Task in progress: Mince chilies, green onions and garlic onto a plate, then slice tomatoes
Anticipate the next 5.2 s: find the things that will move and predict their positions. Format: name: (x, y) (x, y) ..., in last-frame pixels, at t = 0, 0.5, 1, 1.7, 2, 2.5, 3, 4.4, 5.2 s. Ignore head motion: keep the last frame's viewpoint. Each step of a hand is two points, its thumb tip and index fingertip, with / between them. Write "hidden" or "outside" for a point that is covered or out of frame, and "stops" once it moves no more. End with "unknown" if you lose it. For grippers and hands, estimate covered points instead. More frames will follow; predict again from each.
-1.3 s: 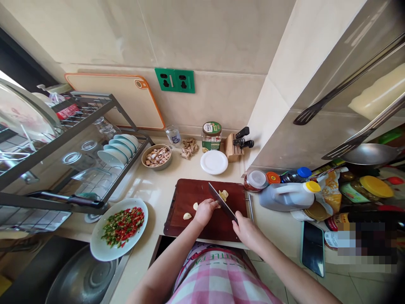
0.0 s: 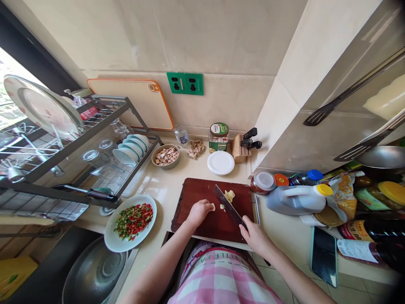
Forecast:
peeled garlic clove: (213, 207) (224, 206) (222, 207) hidden hidden hidden hidden hidden hidden
peeled garlic clove: (193, 214) (193, 214) (193, 214) (218, 210) (219, 212) (219, 211) (220, 210) (221, 208) hidden
left hand: (213, 207)/(214, 210) (222, 207)/(224, 209) (223, 207)/(225, 209) (218, 209)/(221, 213) (217, 209)/(220, 213) (218, 210)/(221, 212) (218, 209)/(221, 212) (218, 207)/(221, 209) (210, 215)/(214, 211)

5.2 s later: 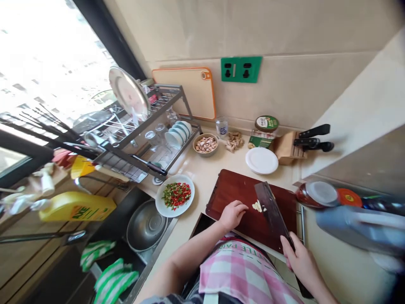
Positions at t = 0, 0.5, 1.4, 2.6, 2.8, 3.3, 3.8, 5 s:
cleaver with black handle: (276, 220) (264, 215) (266, 234) (297, 222) (291, 219) (281, 209) (274, 207) (269, 202)
pile of chopped garlic: (258, 206) (258, 206) (264, 205) (268, 203) (268, 204) (268, 204) (265, 207) (260, 205)
left hand: (246, 211)/(251, 209) (234, 192)/(237, 191) (267, 212)/(283, 207) (274, 207)/(273, 199) (273, 207)/(273, 199) (269, 206)/(271, 204) (265, 204)/(268, 204) (258, 209)/(260, 201)
right hand: (283, 238)/(282, 242) (284, 241)/(284, 238) (297, 266)/(293, 259) (308, 246)/(306, 250) (299, 241)/(297, 243) (290, 233)/(288, 234) (281, 229)/(280, 231) (276, 226)/(277, 225)

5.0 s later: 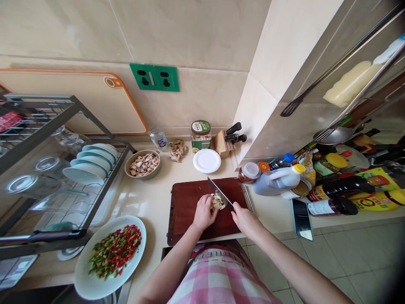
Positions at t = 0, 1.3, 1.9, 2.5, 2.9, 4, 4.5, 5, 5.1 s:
cleaver with black handle: (223, 196) (216, 198) (212, 203) (211, 201) (209, 202) (225, 192) (212, 201) (222, 195) (223, 199)
left hand: (217, 207)/(216, 199) (209, 207)/(210, 201) (208, 209)/(209, 207) (205, 209)/(207, 207) (205, 209)/(206, 209) (207, 206)/(208, 207) (189, 217)/(189, 214) (199, 219)/(200, 217) (200, 220)/(201, 217)
right hand: (233, 214)/(233, 212) (222, 217)/(223, 215) (220, 218)/(222, 216) (217, 218)/(218, 216) (215, 218)/(216, 216) (235, 209)/(236, 210) (231, 208)/(230, 207) (239, 198)/(239, 198) (239, 199)/(240, 200)

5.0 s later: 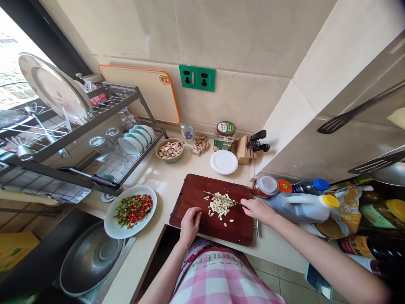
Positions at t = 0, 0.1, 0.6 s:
left hand: (199, 213)/(201, 211) (200, 214)/(202, 212) (225, 212)/(228, 206)
right hand: (244, 208)/(244, 209) (244, 209)/(245, 211) (238, 215)/(238, 216)

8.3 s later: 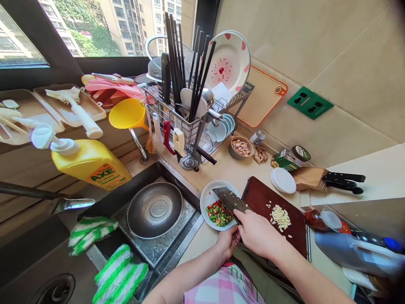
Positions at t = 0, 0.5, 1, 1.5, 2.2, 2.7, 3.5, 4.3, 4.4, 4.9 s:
cleaver with black handle: (232, 203) (231, 201) (239, 210) (260, 218) (323, 255) (300, 231) (284, 206) (238, 187) stops
pile of chopped garlic: (280, 218) (280, 218) (280, 218) (280, 218) (280, 218) (286, 218) (275, 194) (228, 189) (230, 190) (236, 195)
left hand: (238, 225)/(237, 223) (238, 225)/(237, 223) (237, 225)/(237, 225) (237, 230)/(235, 231) (280, 232)/(281, 218) (297, 225)/(293, 210) (283, 197)/(280, 188) (227, 184)/(224, 182) (226, 185)/(225, 182) (235, 190)/(233, 187)
right hand: (243, 224)/(234, 215) (246, 220)/(237, 214) (256, 228)/(244, 219) (280, 246)/(267, 225) (335, 281)/(329, 289) (308, 250)/(300, 255) (291, 224)/(288, 227) (250, 197)/(248, 196) stops

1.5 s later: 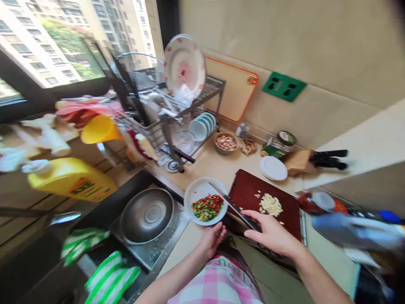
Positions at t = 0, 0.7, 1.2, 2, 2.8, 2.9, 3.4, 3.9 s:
cleaver with black handle: (233, 208) (312, 236) (289, 215) (268, 193) (219, 181) stops
pile of chopped garlic: (271, 204) (271, 204) (276, 204) (258, 183) (211, 184) (212, 185) (219, 190) hidden
left hand: (222, 223)/(221, 225) (266, 219)/(266, 205) (285, 210)/(281, 196) (265, 184)/(262, 176) (208, 181)/(206, 179) (207, 182)/(207, 179) (215, 185)/(214, 182) (220, 191)/(221, 188)
right hand: (249, 231)/(240, 214) (324, 259)/(320, 269) (296, 233)/(291, 239) (275, 209)/(274, 213) (231, 189)/(231, 189) stops

